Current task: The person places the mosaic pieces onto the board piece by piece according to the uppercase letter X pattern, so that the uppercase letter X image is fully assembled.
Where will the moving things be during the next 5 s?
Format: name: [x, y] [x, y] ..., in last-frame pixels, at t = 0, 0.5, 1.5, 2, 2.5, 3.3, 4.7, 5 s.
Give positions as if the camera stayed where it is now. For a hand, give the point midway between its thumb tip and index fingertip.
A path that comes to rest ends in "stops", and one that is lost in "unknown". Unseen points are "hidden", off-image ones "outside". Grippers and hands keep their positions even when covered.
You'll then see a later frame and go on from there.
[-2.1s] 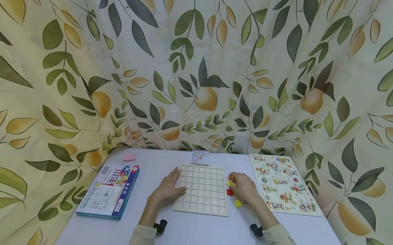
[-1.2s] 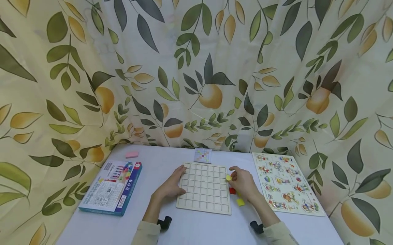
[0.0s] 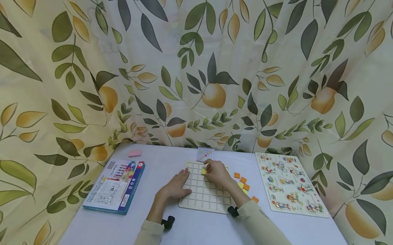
yellow square mosaic tile: [204, 171] [197, 170] stops
yellow square mosaic tile: [241, 184] [241, 184] [241, 184] [241, 184] [241, 184] [239, 179] [205, 175] [202, 176]
right hand: [212, 169] [205, 167] [219, 169] [238, 176] [248, 184] [246, 178] [211, 173] [209, 174]

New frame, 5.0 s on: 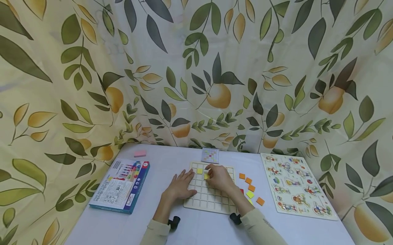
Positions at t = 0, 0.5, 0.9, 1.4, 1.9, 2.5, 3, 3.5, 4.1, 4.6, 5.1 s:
red square mosaic tile: [242, 191] [242, 191] [241, 191] [241, 191] [240, 191] [237, 187] [224, 185] [214, 183] stops
right hand: [213, 174] [214, 175] [221, 174] [238, 178] [249, 190] [246, 184] [234, 182] [222, 181] [219, 182] [219, 182] [223, 180]

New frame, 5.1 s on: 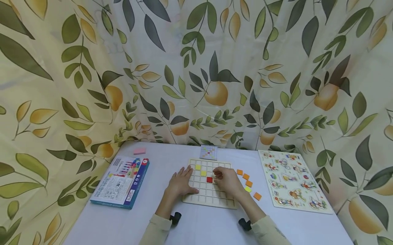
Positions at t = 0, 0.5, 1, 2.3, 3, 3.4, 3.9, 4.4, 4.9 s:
yellow square mosaic tile: [248, 189] [247, 188] [247, 188] [226, 184] [216, 185] stops
right hand: [221, 176] [247, 180] [254, 188] [232, 181] [223, 183] [224, 185] [227, 184] [247, 187] [253, 196]

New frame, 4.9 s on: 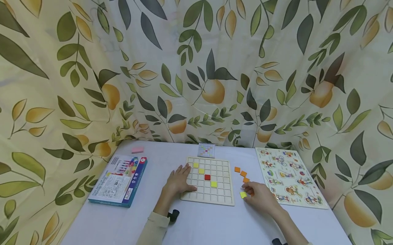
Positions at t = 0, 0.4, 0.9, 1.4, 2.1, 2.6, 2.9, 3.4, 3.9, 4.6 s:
yellow square mosaic tile: [243, 195] [242, 193] [234, 189] [222, 190] stops
orange square mosaic tile: [255, 194] [255, 194] [255, 194] [255, 194] [255, 194] [255, 194] [254, 194] [254, 195] [254, 196] [237, 181]
right hand: [250, 193] [250, 190] [242, 186] [230, 188] [229, 189] [230, 189] [239, 185] [255, 194] [260, 192] [244, 175]

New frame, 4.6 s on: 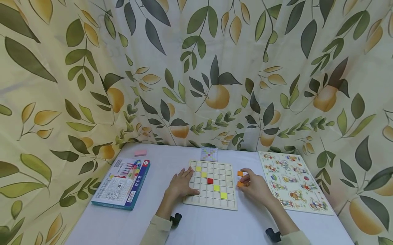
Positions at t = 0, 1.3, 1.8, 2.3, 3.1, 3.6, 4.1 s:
orange square mosaic tile: [240, 184] [223, 171] stops
right hand: [247, 179] [229, 168] [229, 168] [230, 168] [251, 177] [256, 183] [254, 181]

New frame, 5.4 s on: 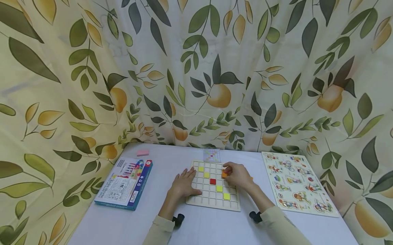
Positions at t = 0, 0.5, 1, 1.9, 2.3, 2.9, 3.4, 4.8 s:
orange square mosaic tile: [249, 178] [249, 178] [249, 178] [249, 178] [251, 179] [249, 177] [240, 176] [209, 183]
right hand: [231, 173] [226, 173] [228, 174] [252, 177] [258, 178] [256, 176] [248, 174] [215, 182]

